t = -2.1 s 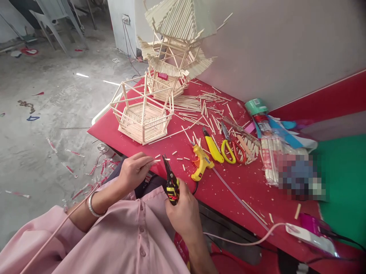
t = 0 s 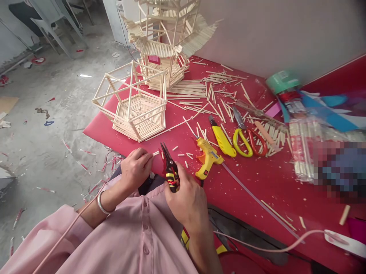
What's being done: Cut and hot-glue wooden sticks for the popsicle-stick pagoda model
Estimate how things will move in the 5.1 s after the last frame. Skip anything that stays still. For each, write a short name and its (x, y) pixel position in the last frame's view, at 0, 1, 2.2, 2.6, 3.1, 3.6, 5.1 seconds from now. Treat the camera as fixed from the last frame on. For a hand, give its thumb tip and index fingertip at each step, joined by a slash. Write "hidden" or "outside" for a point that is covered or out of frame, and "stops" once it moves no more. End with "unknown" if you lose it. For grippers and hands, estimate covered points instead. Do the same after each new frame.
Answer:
yellow and black cutting pliers: (171, 172) (170, 172) (170, 172) (170, 173) (171, 174) (166, 188) (163, 182)
left hand: (151, 156)/(153, 157) (151, 156)/(152, 158) (151, 155)/(153, 157) (151, 156)/(153, 157) (151, 156)/(152, 157) (147, 155)/(151, 156) (152, 156)/(140, 170)
right hand: (170, 182)/(177, 162) (171, 183)/(177, 162) (170, 183)/(176, 162) (170, 183)/(176, 162) (171, 185)/(176, 162) (160, 198)/(166, 169) (156, 198)/(156, 170)

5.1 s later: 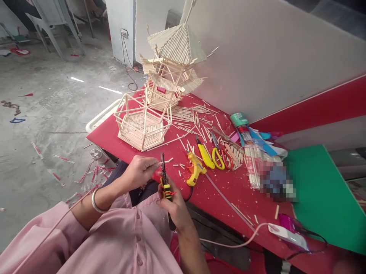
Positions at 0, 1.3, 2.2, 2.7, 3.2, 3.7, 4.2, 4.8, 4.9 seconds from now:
yellow and black cutting pliers: (166, 186) (164, 187) (165, 188) (172, 190) (177, 185) (188, 186) (197, 195) (178, 202) (172, 204)
short wooden stick: (161, 163) (162, 163) (161, 161) (154, 157) (160, 159) hidden hidden hidden hidden
long wooden stick: (170, 142) (170, 142) (170, 142) (170, 142) (170, 142) (170, 142) (182, 137) (144, 163) (140, 166)
left hand: (162, 163)/(150, 174) (162, 162)/(160, 170) (158, 162)/(153, 172) (156, 156)/(155, 163) (160, 158)/(159, 160) (171, 144)/(170, 147) (174, 140)/(173, 142) (144, 163)/(143, 167) (141, 166)/(140, 169)
right hand: (160, 200)/(158, 176) (158, 200)/(156, 178) (158, 201)/(157, 183) (167, 207)/(158, 185) (175, 193)/(184, 176) (184, 193)/(193, 175) (192, 200)/(199, 180) (174, 210)/(177, 186) (168, 212)/(169, 189)

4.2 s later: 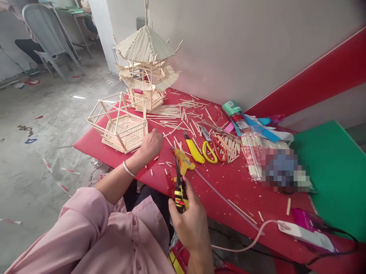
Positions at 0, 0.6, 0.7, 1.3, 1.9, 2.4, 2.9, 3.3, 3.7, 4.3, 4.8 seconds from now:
yellow and black cutting pliers: (180, 193) (159, 202) (154, 204) (148, 189) (146, 193) (144, 192) (144, 191) (142, 190) stops
long wooden stick: (165, 135) (125, 165) (122, 168) (116, 170) (112, 168) (113, 166) (113, 167) (113, 167) (114, 168) stops
left hand: (157, 139)/(158, 141) (125, 165)/(126, 169) (122, 168)/(124, 172) (127, 164)/(128, 167) (128, 163)/(132, 165) (132, 160)/(134, 164) (130, 160)/(133, 163) (132, 161)/(134, 164) stops
right hand: (174, 198)/(183, 177) (154, 210)/(160, 185) (148, 213)/(152, 189) (139, 195)/(143, 181) (141, 200)/(141, 193) (138, 200)/(137, 197) (139, 197)/(139, 188) (136, 196)/(136, 186) (137, 195)/(135, 189) (136, 195)/(135, 192) (137, 195)/(135, 195)

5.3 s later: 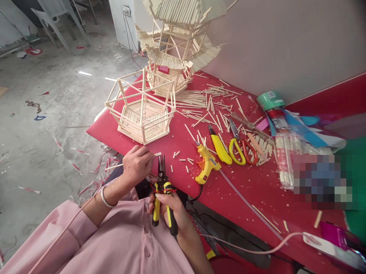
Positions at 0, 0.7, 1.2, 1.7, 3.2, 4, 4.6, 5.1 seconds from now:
yellow and black cutting pliers: (162, 186) (162, 186) (165, 192) (169, 188) (170, 179) (174, 183) (178, 179) (173, 179)
long wooden stick: (133, 161) (133, 161) (133, 161) (133, 162) (136, 159) (142, 157) (134, 154) (135, 158)
left hand: (151, 155)/(152, 160) (151, 155)/(152, 161) (153, 153)/(155, 156) (161, 155)/(163, 158) (161, 152)/(163, 161) (153, 152)/(155, 158) (146, 151)/(150, 154) (151, 153)/(150, 157)
right hand: (158, 194)/(155, 185) (157, 194)/(154, 193) (157, 202)/(157, 189) (158, 199)/(161, 185) (162, 193)/(162, 168) (169, 200)/(165, 183) (171, 189)/(169, 173) (172, 189)/(167, 182)

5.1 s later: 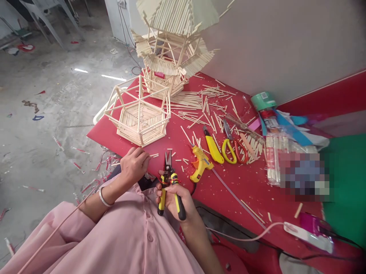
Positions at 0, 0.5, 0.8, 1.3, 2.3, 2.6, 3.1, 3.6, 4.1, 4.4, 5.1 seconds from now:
left hand: (149, 155)/(148, 158) (149, 155)/(147, 161) (148, 156)/(147, 162) (149, 155)/(147, 161) (157, 155)/(155, 161) (157, 155)/(155, 161) (159, 156)/(157, 161) (157, 157)/(157, 163) (155, 154)/(155, 160) stops
right hand: (168, 188)/(164, 182) (167, 189)/(163, 186) (166, 190)/(163, 186) (166, 190)/(163, 184) (160, 195)/(162, 184) (160, 196)/(162, 183) (160, 194)/(160, 171) (159, 197)/(159, 176) (158, 196)/(159, 172) (156, 196)/(159, 170) (159, 196)/(160, 172)

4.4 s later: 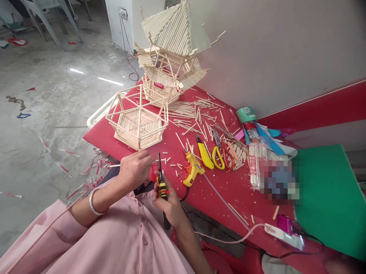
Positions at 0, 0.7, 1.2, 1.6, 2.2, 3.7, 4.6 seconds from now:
yellow and black cutting pliers: (161, 184) (162, 185) (163, 185) (168, 181) (162, 181) stops
left hand: (151, 159)/(151, 165) (151, 159)/(153, 164) (152, 158)/(151, 162) (144, 157)/(145, 163) (146, 159)/(145, 163) stops
right hand: (152, 199)/(155, 174) (155, 200)/(156, 176) (161, 203)/(156, 192) (166, 188)/(161, 186) (160, 190)/(159, 181) (159, 192)/(156, 181) (159, 192)/(156, 185)

